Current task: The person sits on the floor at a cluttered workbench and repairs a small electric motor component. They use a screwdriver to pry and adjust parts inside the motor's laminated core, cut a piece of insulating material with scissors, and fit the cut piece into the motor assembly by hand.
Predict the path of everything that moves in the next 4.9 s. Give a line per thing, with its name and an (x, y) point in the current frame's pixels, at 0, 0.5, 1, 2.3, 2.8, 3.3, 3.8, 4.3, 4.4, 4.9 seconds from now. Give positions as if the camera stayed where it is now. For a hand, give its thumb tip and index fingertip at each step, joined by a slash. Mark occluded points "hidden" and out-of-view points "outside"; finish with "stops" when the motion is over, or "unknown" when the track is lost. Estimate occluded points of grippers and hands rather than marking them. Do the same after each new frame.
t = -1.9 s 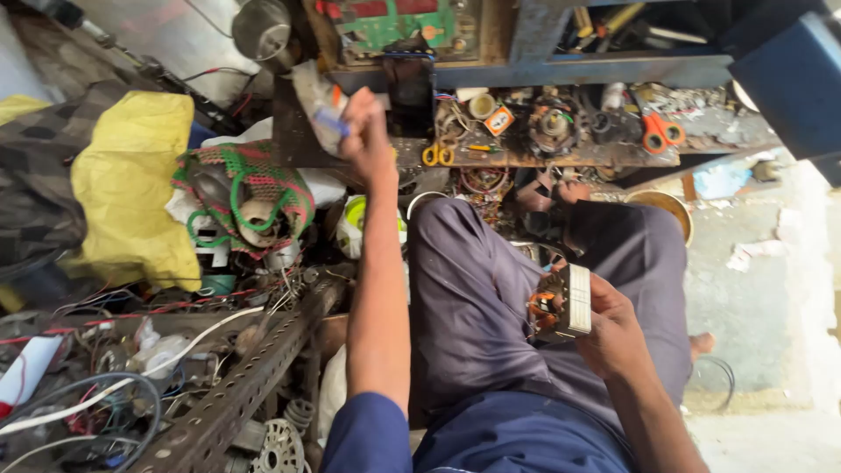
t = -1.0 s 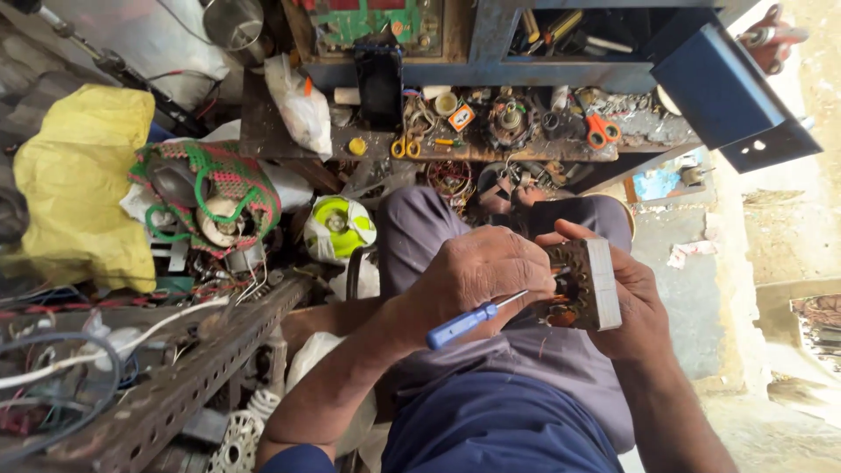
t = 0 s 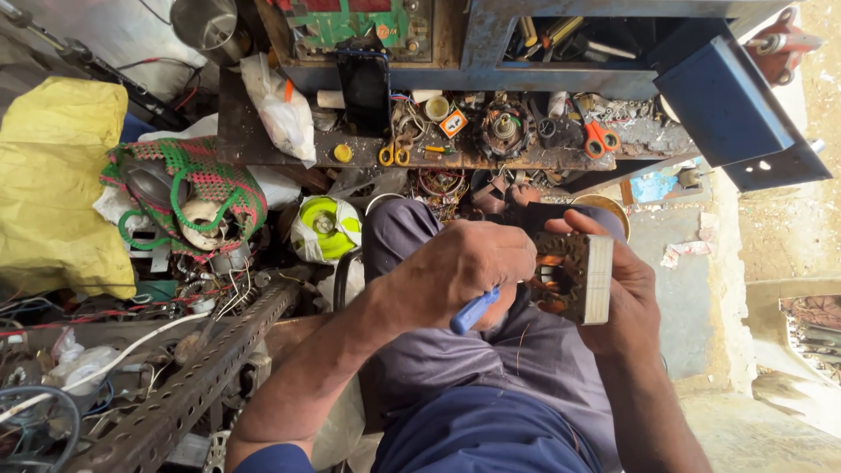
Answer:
blue-handled screwdriver: (489, 300) (470, 268) (491, 287) outside outside outside outside outside outside outside
laminated motor stator with copper coils: (576, 279) (587, 268) (588, 267) outside outside outside outside outside outside outside
left hand: (513, 282)/(524, 279) (527, 263)/(535, 258) (544, 290)/(541, 271) outside outside outside outside outside outside outside
right hand: (577, 260)/(572, 218) (584, 254)/(581, 213) (582, 252)/(582, 209) outside outside outside (717, 0)/outside (711, 33)/outside (695, 41)/outside (695, 46)/outside

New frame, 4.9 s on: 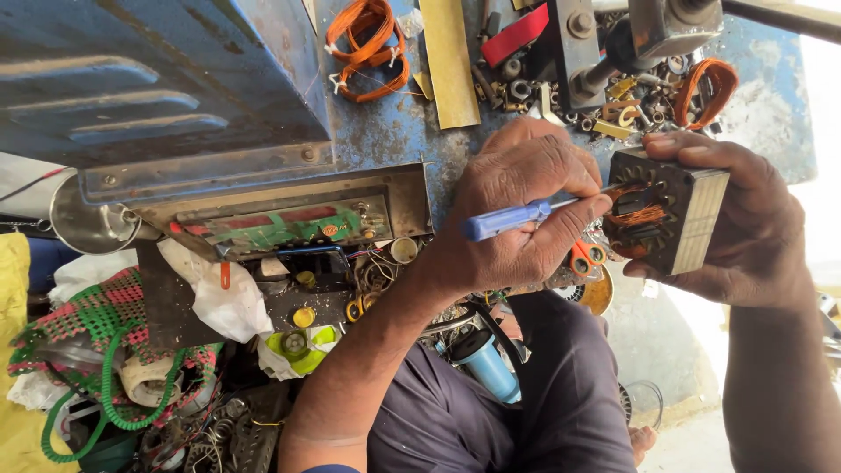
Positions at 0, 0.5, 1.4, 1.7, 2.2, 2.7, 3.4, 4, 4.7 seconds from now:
blue-handled screwdriver: (536, 212) (531, 189) (520, 183) (530, 174) (533, 156) (552, 154) (534, 170) (544, 177) (540, 177)
laminated motor stator with copper coils: (666, 212) (661, 164) (614, 176) (616, 172) (613, 162) (624, 164) (616, 171) stops
left hand: (604, 207)/(588, 201) (603, 187)/(588, 173) (579, 183)/(580, 165) (581, 178)/(585, 159) (587, 176)/(586, 158) (608, 165)/(597, 149) (586, 182)/(582, 162) (593, 182)/(593, 161) (586, 176)/(585, 156)
right hand: (653, 275)/(689, 152) (635, 239)/(663, 99) (619, 222)/(678, 168) (620, 224)/(681, 166) (615, 225)/(662, 162) (619, 227)/(670, 160) (624, 231)/(677, 160) (628, 231)/(682, 165) (619, 235)/(656, 163)

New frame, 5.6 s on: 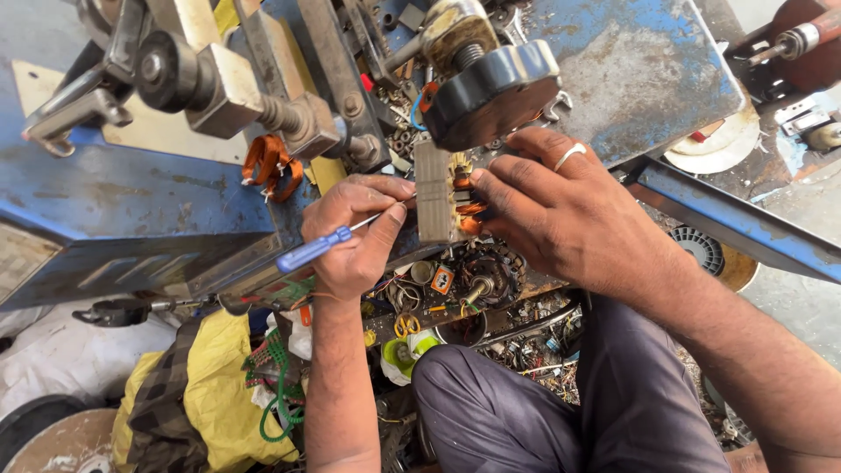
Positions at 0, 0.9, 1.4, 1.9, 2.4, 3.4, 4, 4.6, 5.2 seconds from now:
blue-handled screwdriver: (340, 235) (331, 233) (329, 232) (321, 220) (316, 236) (337, 222) (315, 235) (329, 227) (317, 230)
laminated motor stator with copper coils: (440, 192) (434, 187) (430, 187) (421, 196) (423, 192) stops
right hand: (493, 236)/(477, 175) (489, 236)/(466, 173) (480, 230)/(465, 178) (462, 237)/(458, 193) (470, 229)/(460, 183) (470, 187)/(451, 146) (471, 188)/(448, 144) (470, 181)/(453, 138) (464, 185)/(447, 146)

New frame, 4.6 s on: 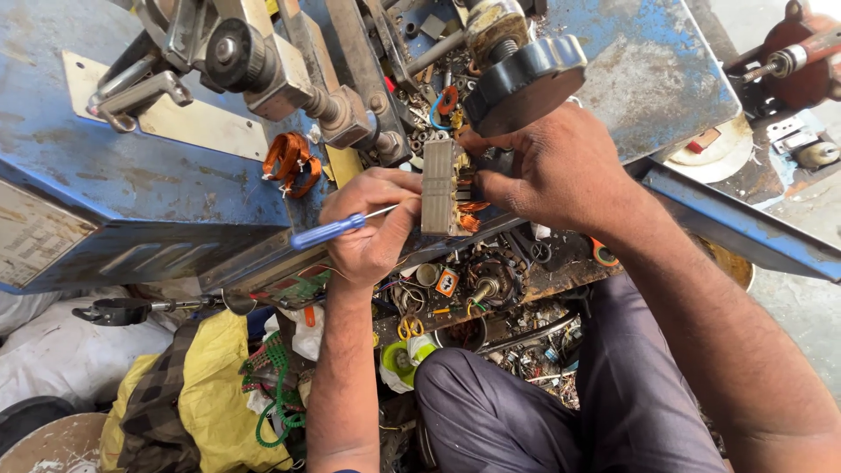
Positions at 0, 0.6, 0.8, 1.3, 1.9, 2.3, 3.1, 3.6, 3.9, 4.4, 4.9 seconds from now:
blue-handled screwdriver: (353, 221) (342, 224) (339, 217) (349, 240) (358, 225) (354, 220) (416, 263) (425, 265) (426, 264) (426, 265) (252, 256)
laminated motor stator with copper coils: (443, 188) (441, 188) (442, 189) (439, 192) (438, 191) (443, 193) (441, 196) (434, 198) (434, 200) (429, 204) (424, 208)
left hand: (417, 199)/(410, 198) (407, 197)/(397, 201) (405, 198)/(397, 201) (418, 212)/(404, 209) (423, 203)/(410, 197) (420, 201)/(412, 199) (433, 212)/(441, 182) (448, 219)/(428, 182) (443, 217)/(425, 184) (440, 215)/(431, 184) (240, 254)/(323, 247)
right hand: (488, 182)/(473, 141) (482, 185)/(466, 149) (486, 185)/(465, 149) (486, 192)/(466, 147) (481, 190)/(465, 149) (487, 185)/(465, 148) (477, 195)/(463, 152) (468, 193)/(446, 150) (470, 198)/(444, 154) (463, 199)/(448, 158) (454, 206)/(446, 158)

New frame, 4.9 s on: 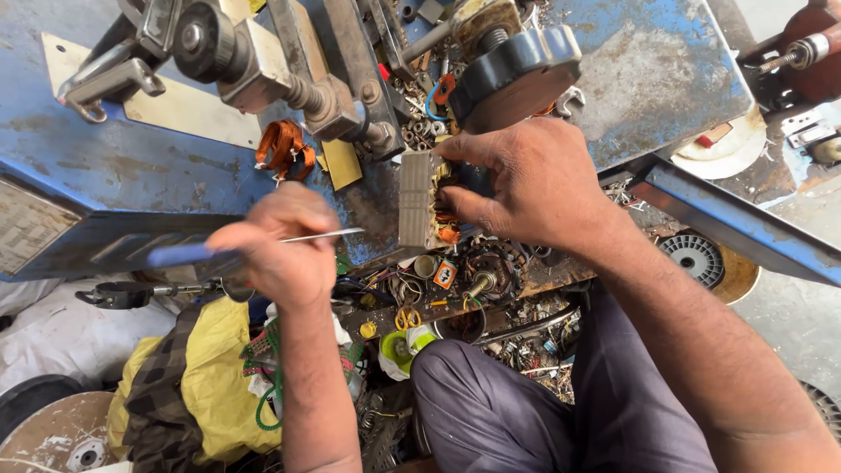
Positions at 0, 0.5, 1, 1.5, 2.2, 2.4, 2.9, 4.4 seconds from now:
blue-handled screwdriver: (243, 246) (317, 239) (323, 227) (328, 215) (322, 216) (337, 215) (350, 204) (326, 207)
left hand: (230, 243)/(316, 237) (410, 213)/(391, 206) (403, 210)/(387, 203) (403, 205)/(391, 194) (395, 200)/(385, 194) (410, 197)/(398, 190) (421, 193)/(409, 185) (402, 198)/(391, 193)
right hand: (451, 198)/(444, 148) (446, 197)/(448, 148) (449, 190)/(454, 154) (469, 194)/(453, 149) (470, 189)/(455, 145) stops

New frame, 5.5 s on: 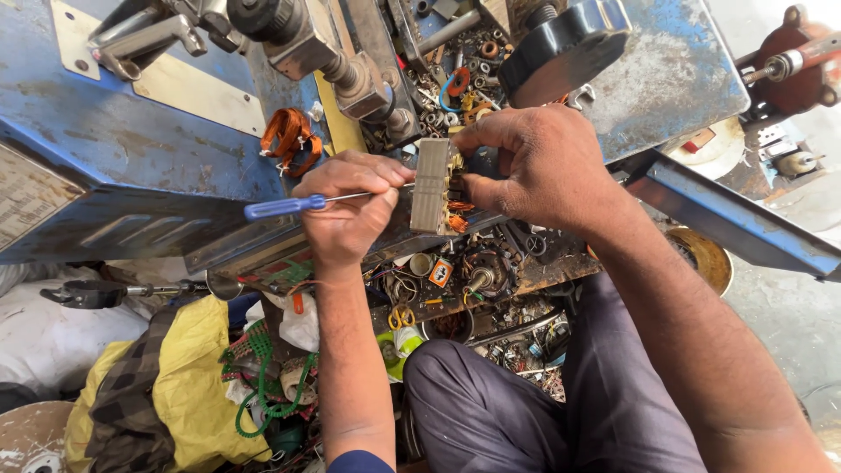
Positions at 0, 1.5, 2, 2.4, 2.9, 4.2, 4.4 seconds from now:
blue-handled screwdriver: (314, 201) (402, 148) (408, 141) (413, 134) (395, 140) (401, 146) (399, 146)
left hand: (393, 190)/(381, 184) (427, 182)/(422, 175) (426, 180)/(423, 175) (427, 180)/(423, 173) (427, 181)/(426, 172) (425, 179)/(419, 178) (425, 180)/(418, 178)
right hand: (470, 188)/(461, 143) (470, 189)/(457, 149) (456, 194)/(457, 146) (456, 198)/(456, 147) (464, 193)/(453, 146) (451, 192)/(455, 146) (469, 192)/(457, 147)

